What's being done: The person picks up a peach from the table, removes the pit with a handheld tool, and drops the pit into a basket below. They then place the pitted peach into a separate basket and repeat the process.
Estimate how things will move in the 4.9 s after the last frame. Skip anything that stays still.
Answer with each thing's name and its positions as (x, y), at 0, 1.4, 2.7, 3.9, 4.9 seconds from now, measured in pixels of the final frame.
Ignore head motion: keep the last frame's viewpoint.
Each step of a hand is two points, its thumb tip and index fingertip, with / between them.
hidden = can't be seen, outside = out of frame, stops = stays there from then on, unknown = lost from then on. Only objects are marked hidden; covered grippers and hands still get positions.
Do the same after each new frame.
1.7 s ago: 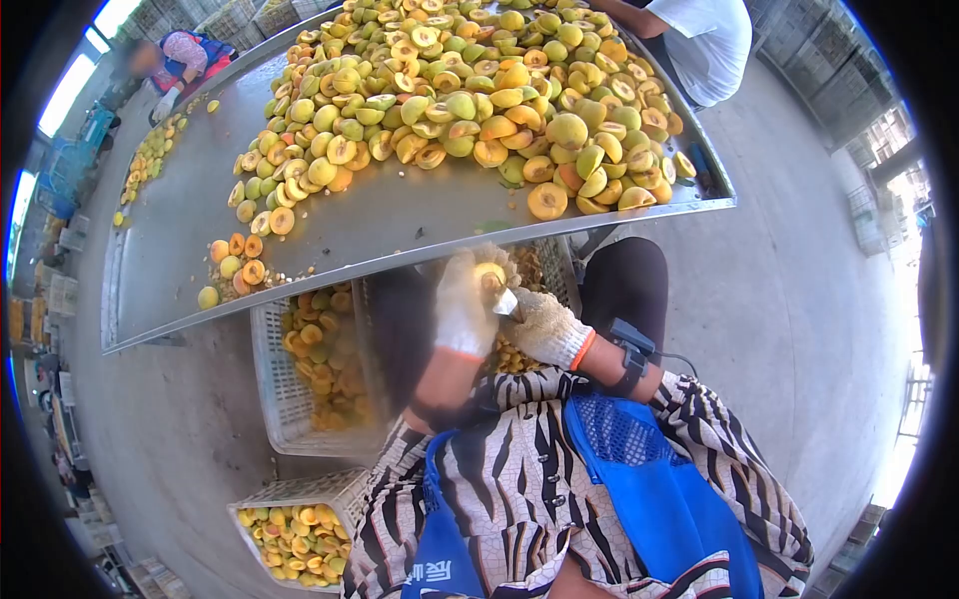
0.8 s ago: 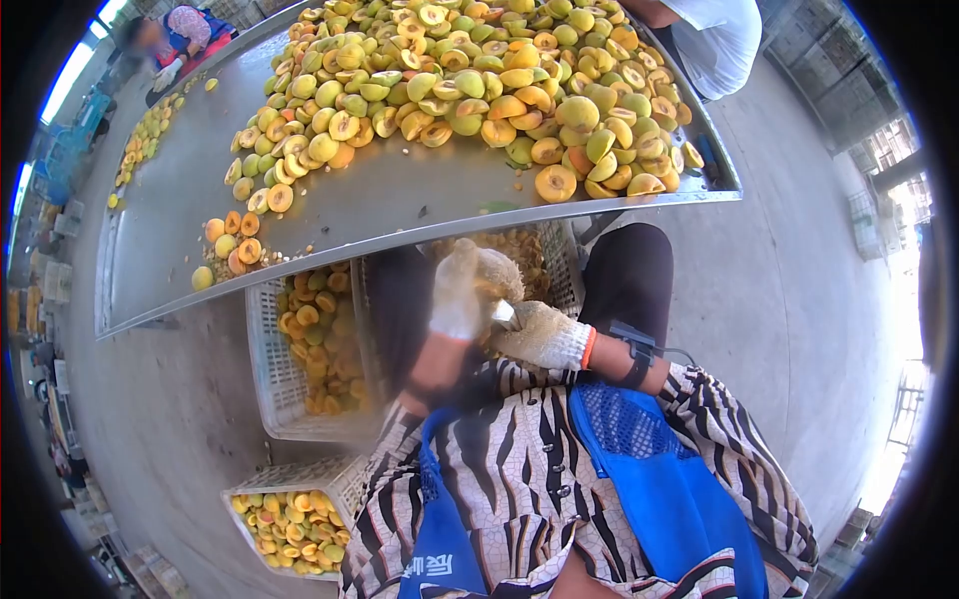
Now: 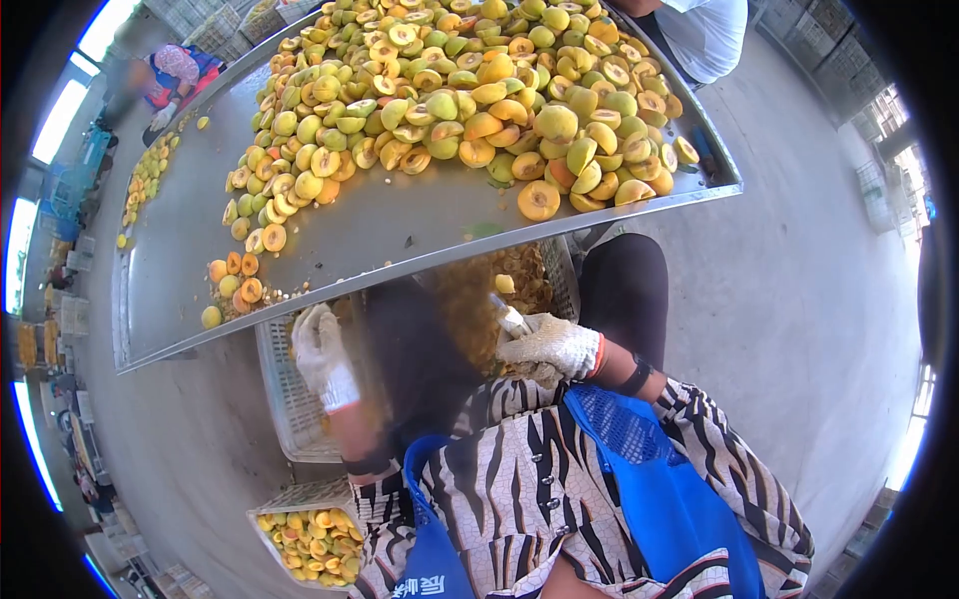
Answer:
metal pitting tool with white-wrapped handle: (511, 319) (489, 300) (489, 337) (494, 353) (505, 278)
large orange-yellow peach half: (538, 199) (459, 285) (477, 313) (472, 334) hidden
left hand: (324, 313)/(317, 306) (435, 268)/(457, 254) (456, 279)/(490, 289) (461, 311)/(489, 309) (299, 418)/(300, 409)
right hand: (504, 353)/(512, 359) (479, 324)/(490, 305) (483, 367)/(494, 369) (502, 381)/(500, 391) (503, 291)/(501, 308)

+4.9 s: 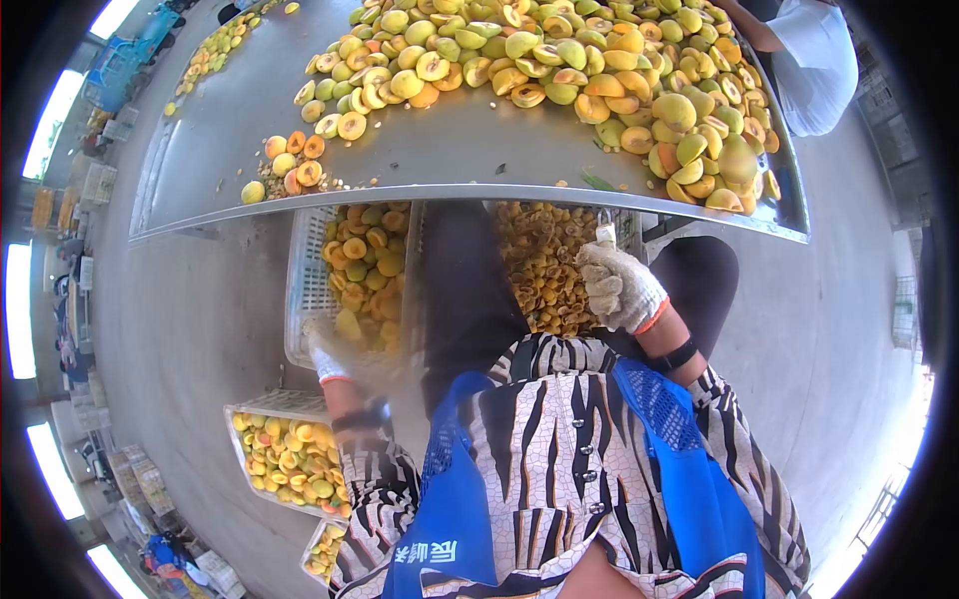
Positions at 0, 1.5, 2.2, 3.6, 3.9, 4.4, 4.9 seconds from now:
metal pitting tool with white-wrapped handle: (605, 234) (795, 184) (747, 147) (657, 119) (643, 123) (618, 130) (559, 143)
large yellow peach half: hidden hidden hidden (507, 79) (502, 85) (541, 91) (540, 115)
bunch of yellow and green peach halves: (709, 160) (709, 160) (702, 163) (648, 133) (634, 132) (607, 139) (607, 139)
left hand: (320, 321)/(322, 313) (502, 102)/(511, 102) (554, 89)/(556, 91) (484, 63)/(505, 57) (488, 63)/(505, 58) (518, 71)/(540, 66) (524, 94)/(536, 89)
right hand: (597, 245)/(593, 261) (783, 180)/(791, 184) (740, 140)/(743, 147) (655, 129)/(652, 137) (637, 137)/(642, 139) (605, 146)/(617, 133) (549, 159)/(564, 153)

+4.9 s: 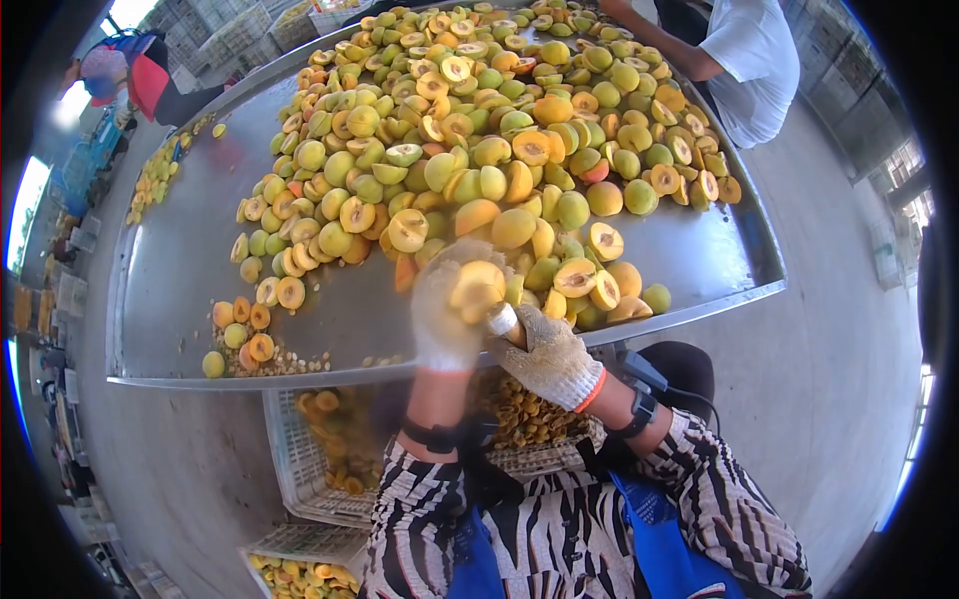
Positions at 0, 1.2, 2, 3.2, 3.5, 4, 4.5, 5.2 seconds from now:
metal pitting tool with white-wrapped handle: (503, 319) (505, 332) (505, 337) (542, 387) (565, 403) (581, 400) (576, 383) (561, 383)
large yellow peach half: (477, 288) (483, 310) (482, 313) (533, 361) (570, 384) (584, 376) (537, 371) hidden
left hand: (454, 270)/(467, 251) (487, 296)/(482, 276) (455, 277)/(484, 265) (502, 329)/(531, 322) (541, 355)/(574, 346) (559, 349)/(578, 331) (499, 342)/(522, 336) (415, 272)/(376, 269)
right hand: (496, 346)/(511, 325) (509, 352)/(518, 330) (492, 364)/(497, 361) (531, 430)/(516, 409) (554, 431)/(544, 411) (573, 427)/(567, 400) (578, 401)/(578, 375) (577, 394)/(576, 379)

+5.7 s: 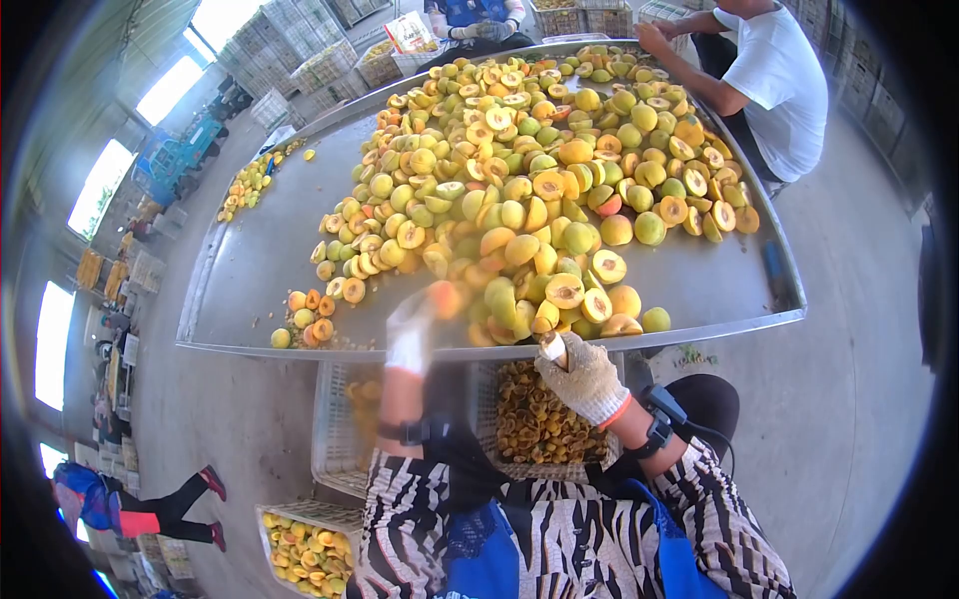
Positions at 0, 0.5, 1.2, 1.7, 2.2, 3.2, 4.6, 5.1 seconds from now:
metal pitting tool with white-wrapped handle: (553, 347) (534, 379) (516, 406) (521, 404) (518, 412) (532, 389) (530, 393) (520, 407)
red-orange peach half: (444, 299) (484, 378) (496, 387) (509, 379) (507, 383) hidden hidden hidden
green-skinned peach half: hidden (430, 313) (430, 313) (430, 313) (430, 313) (430, 313) (507, 376) (502, 384)
left hand: (433, 298)/(435, 290) (448, 358)/(480, 352) (476, 364)/(495, 359) (505, 363)/(516, 359) (485, 354)/(512, 366) (388, 325)/(374, 315) (506, 358)/(516, 347) (486, 357)/(501, 355)
right hand: (542, 363)/(554, 344) (519, 403)/(524, 372) (525, 422)/(521, 416) (515, 425)/(505, 416) (511, 436)/(509, 434) (544, 402)/(547, 388) (530, 411)/(530, 391) (525, 430)/(522, 414)

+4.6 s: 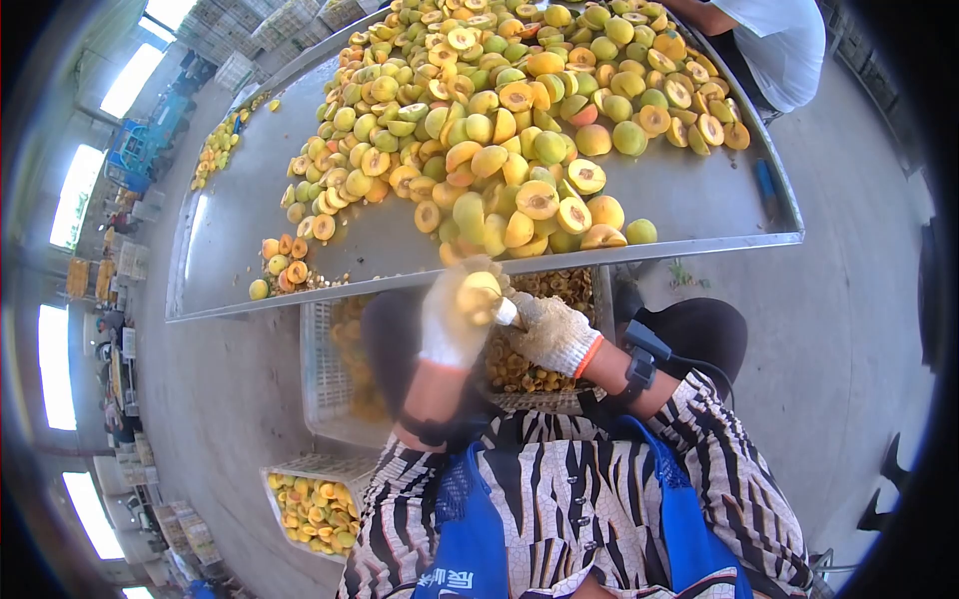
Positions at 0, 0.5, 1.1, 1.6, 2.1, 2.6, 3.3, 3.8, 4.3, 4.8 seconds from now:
metal pitting tool with white-wrapped handle: (505, 311) (496, 328) (496, 347) (513, 341) (493, 312) (492, 308) (532, 349) (486, 348) (474, 341) (487, 337)
green-skinned peach half: (478, 294) (476, 305) (486, 321) (403, 330) hidden hidden hidden hidden hidden hidden
yellow peach half: (427, 216) (427, 216) (427, 216) (427, 216) (427, 216) (398, 222) (483, 327) (470, 326) (459, 319) (465, 316)
left hand: (474, 273)/(485, 261) (456, 276)/(472, 273) (475, 297)/(480, 290) (379, 293)/(416, 305) (407, 226)/(389, 210) (402, 214)/(398, 208) (495, 311)/(493, 285) (451, 298)/(471, 292) (443, 287)/(468, 284) (451, 288)/(463, 269)
right hand: (506, 332)/(505, 310) (503, 353)/(499, 336) (495, 375)/(483, 368) (517, 376)/(523, 373) (496, 345)/(500, 349) (496, 349)/(495, 346) (517, 373)/(535, 349) (470, 376)/(477, 350) (462, 361)/(461, 350) (471, 358)/(471, 347)

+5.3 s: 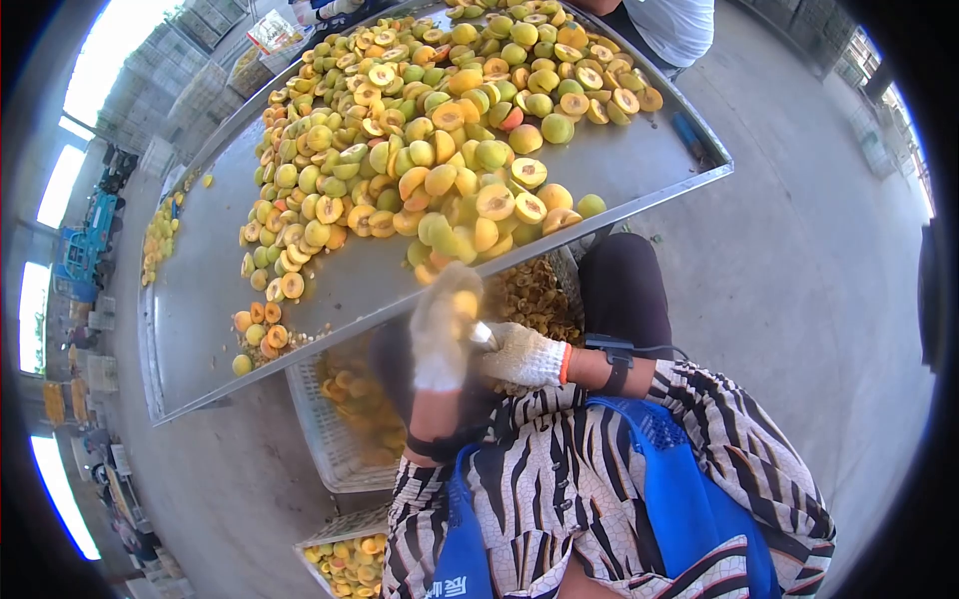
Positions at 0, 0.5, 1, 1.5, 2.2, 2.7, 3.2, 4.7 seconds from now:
metal pitting tool with white-wrapped handle: (481, 334) (477, 343) (481, 357) (515, 313) (528, 313) (458, 343) (479, 354) (488, 356)
yellow peach half: (465, 305) (465, 321) (458, 334) hidden hidden hidden hidden hidden
pale yellow peach half: hidden hidden hidden hidden (418, 264) (432, 332) (456, 338) (475, 331)
left hand: (455, 295)/(461, 274) (435, 291)/(465, 294) (414, 296)/(452, 302) (314, 356)/(313, 352) (406, 257)/(401, 244) (402, 316)/(419, 300) (420, 316)/(446, 312) (446, 306)/(462, 300)
right hand: (477, 360)/(470, 358) (471, 376)/(478, 380) (479, 375)/(478, 367) (511, 330)/(519, 319) (514, 336)/(519, 328) (452, 370)/(463, 349) (488, 377)/(483, 365) (485, 383)/(488, 377)

